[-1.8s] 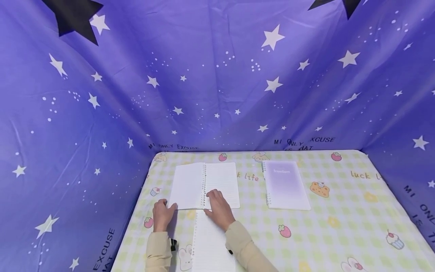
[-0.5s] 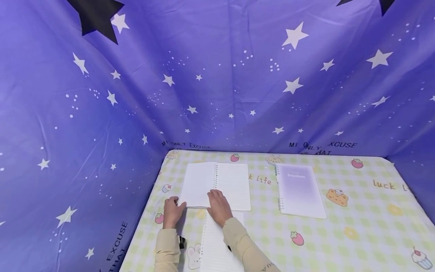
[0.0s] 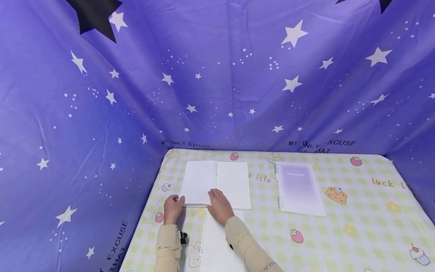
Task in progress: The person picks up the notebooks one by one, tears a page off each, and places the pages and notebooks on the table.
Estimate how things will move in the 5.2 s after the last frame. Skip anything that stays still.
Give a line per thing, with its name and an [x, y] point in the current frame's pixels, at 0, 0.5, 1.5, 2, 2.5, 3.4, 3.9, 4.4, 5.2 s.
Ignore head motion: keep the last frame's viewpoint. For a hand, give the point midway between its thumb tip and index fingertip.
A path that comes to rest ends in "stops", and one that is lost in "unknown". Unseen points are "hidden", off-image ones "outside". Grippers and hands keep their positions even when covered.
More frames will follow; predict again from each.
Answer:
blue spiral notebook with white lettering: [216, 184] [216, 185] [218, 183] [224, 183] [228, 183] [229, 180] [232, 182] [232, 183] [229, 180]
left hand: [185, 197] [188, 195] [196, 185] [207, 181] [219, 186] [229, 194] [232, 202] [232, 202] [228, 197]
right hand: [214, 200] [213, 200] [208, 195] [210, 189] [220, 185] [242, 187] [249, 195] [249, 199] [245, 197]

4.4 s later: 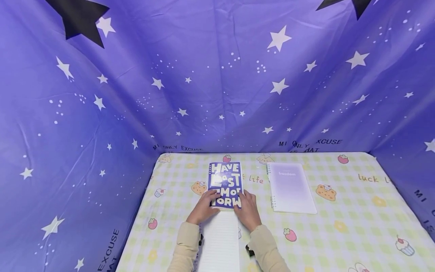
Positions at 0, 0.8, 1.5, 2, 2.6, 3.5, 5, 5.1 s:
left hand: [225, 204] [221, 200] [223, 198] [231, 195] [248, 197] [270, 204] [290, 208] [290, 208]
right hand: [242, 201] [239, 198] [239, 197] [243, 194] [263, 192] [291, 196] [314, 206] [314, 206]

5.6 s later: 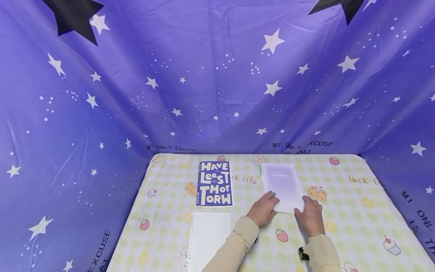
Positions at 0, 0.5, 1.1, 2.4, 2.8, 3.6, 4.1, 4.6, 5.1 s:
lavender spiral notebook: [283, 188] [283, 188] [283, 187] [280, 181] [278, 181] [278, 184] [276, 186] [272, 186] [269, 186]
left hand: [283, 208] [283, 207] [283, 207] [282, 201] [283, 198] [278, 192] [270, 188] [262, 183] [253, 184]
right hand: [307, 205] [309, 203] [309, 199] [299, 188] [291, 186] [277, 185] [269, 186] [266, 188] [260, 191]

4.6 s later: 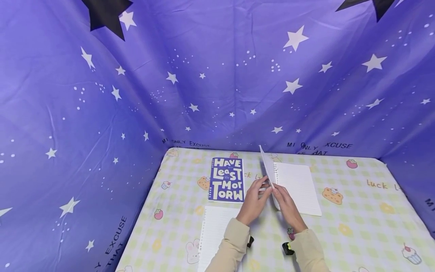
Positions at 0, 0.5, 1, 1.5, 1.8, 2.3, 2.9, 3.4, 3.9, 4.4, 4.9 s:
lavender spiral notebook: [287, 185] [283, 185] [280, 185] stops
left hand: [276, 182] [267, 182] [259, 184] [251, 188] [249, 191] [248, 200] [247, 194] [256, 183] [265, 171] stops
right hand: [279, 187] [273, 190] [267, 195] [264, 199] [266, 202] [267, 203] [269, 201] [281, 197] [287, 203] stops

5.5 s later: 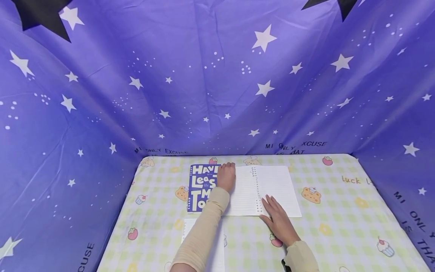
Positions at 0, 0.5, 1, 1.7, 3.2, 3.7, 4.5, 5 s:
white lined notebook page: [240, 190] [241, 190] [240, 191] [241, 191] [242, 190] [245, 190] [247, 192] [249, 195]
left hand: [238, 169] [242, 172] [248, 181] [252, 187] [260, 193] [262, 195] [268, 202] [272, 205]

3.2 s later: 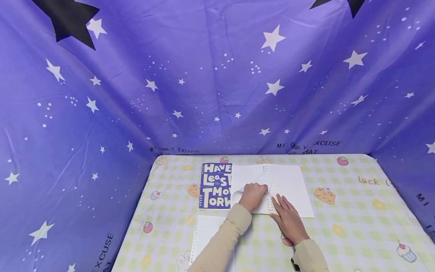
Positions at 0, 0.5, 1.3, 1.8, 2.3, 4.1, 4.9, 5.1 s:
white lined notebook page: [252, 189] [256, 188] [257, 191] [259, 194] [257, 190] [278, 215] [287, 224] [291, 227]
left hand: [270, 192] [272, 194] [278, 201] [283, 204] [261, 190] [275, 217] [284, 229] [285, 230]

